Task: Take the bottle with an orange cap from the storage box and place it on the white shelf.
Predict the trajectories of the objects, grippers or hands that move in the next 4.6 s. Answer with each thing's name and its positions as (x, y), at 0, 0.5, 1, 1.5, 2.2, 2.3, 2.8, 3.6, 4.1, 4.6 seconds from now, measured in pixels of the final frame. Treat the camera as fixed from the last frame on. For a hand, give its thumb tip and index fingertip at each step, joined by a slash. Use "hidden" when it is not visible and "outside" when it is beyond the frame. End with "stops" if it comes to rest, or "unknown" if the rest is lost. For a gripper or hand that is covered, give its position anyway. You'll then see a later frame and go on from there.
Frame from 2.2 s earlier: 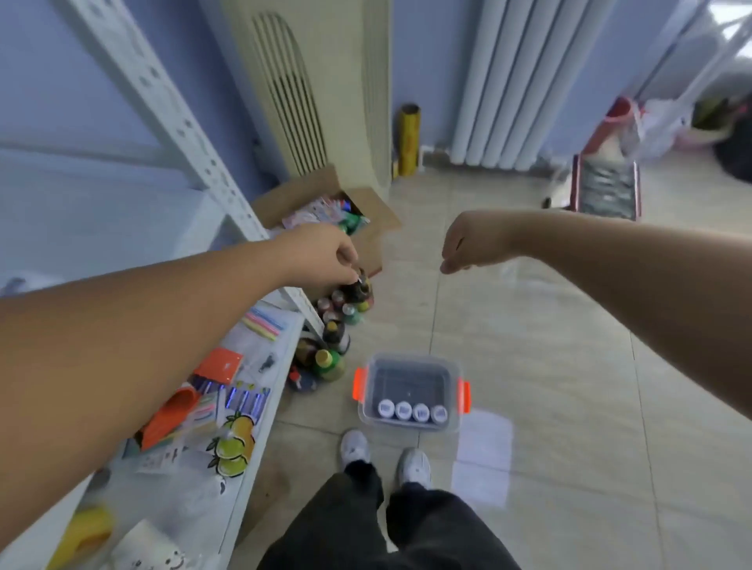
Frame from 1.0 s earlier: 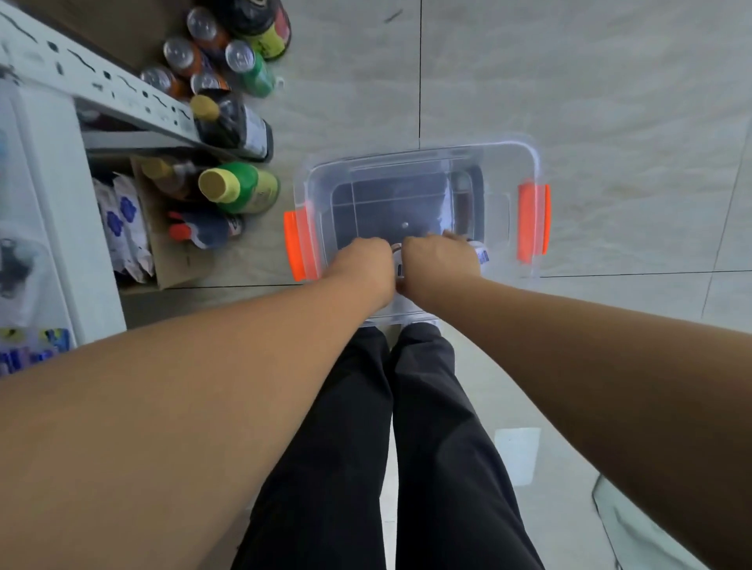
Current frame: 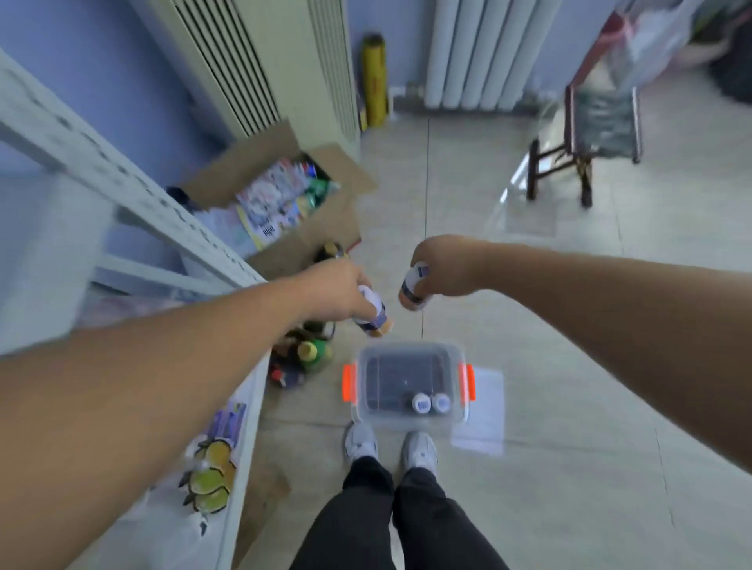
white bottle with blue and orange label: (372, 313) hidden hidden outside hidden hidden hidden hidden hidden hidden
white bottle with blue and orange label: (415, 287) outside outside outside stops
white bottle with blue and orange label: (421, 403) (421, 403) (421, 403) (421, 403) (421, 403) (421, 403) (421, 403) (418, 388) (416, 379) (378, 311)
white bottle with blue and orange label: (441, 403) (441, 403) (441, 403) (441, 403) (441, 403) (441, 403) (441, 403) hidden hidden (431, 313)
right hand: (418, 290)/(428, 284) outside unknown

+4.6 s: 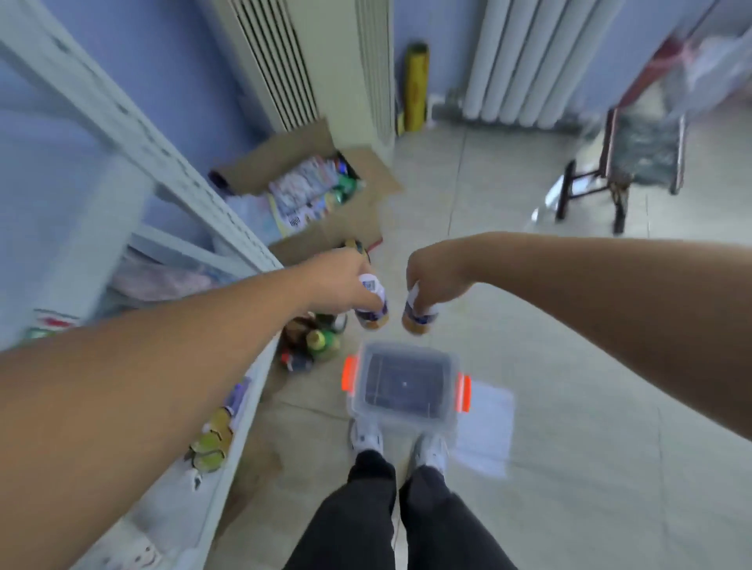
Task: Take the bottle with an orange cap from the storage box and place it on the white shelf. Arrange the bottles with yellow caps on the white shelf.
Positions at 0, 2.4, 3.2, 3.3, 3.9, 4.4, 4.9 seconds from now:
white bottle with blue and orange label: (371, 302) outside outside outside hidden hidden hidden
white bottle with blue and orange label: (419, 310) outside hidden hidden hidden hidden hidden
left hand: (381, 308)/(366, 303) outside unknown
right hand: (420, 314)/(437, 308) outside unknown

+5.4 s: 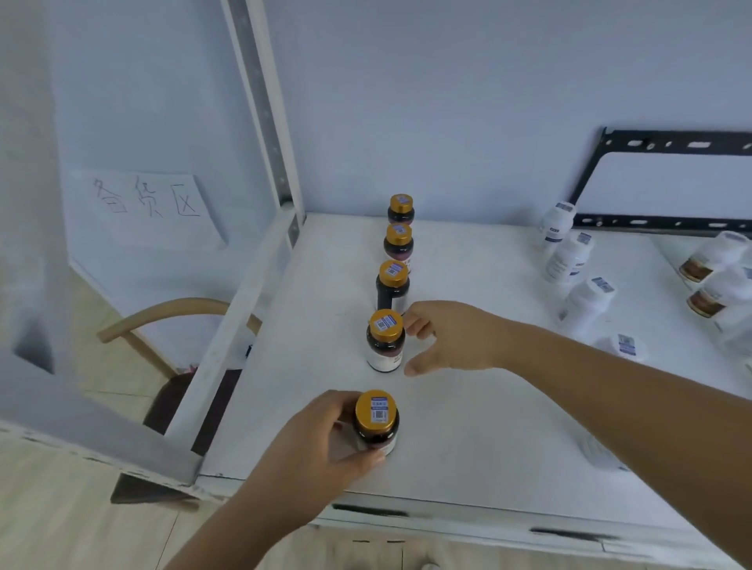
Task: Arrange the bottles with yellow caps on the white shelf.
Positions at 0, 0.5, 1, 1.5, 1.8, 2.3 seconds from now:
left hand: (387, 452)/(375, 406) (377, 455)/(373, 409) (307, 316)/(323, 293) (364, 292)/(368, 286) (366, 289)/(358, 273) (358, 290)/(354, 273)
right hand: (404, 372)/(402, 327) (377, 364)/(385, 327) (419, 306)/(416, 282) (418, 297)/(421, 278) (397, 264)/(409, 245) (408, 235)/(424, 217)

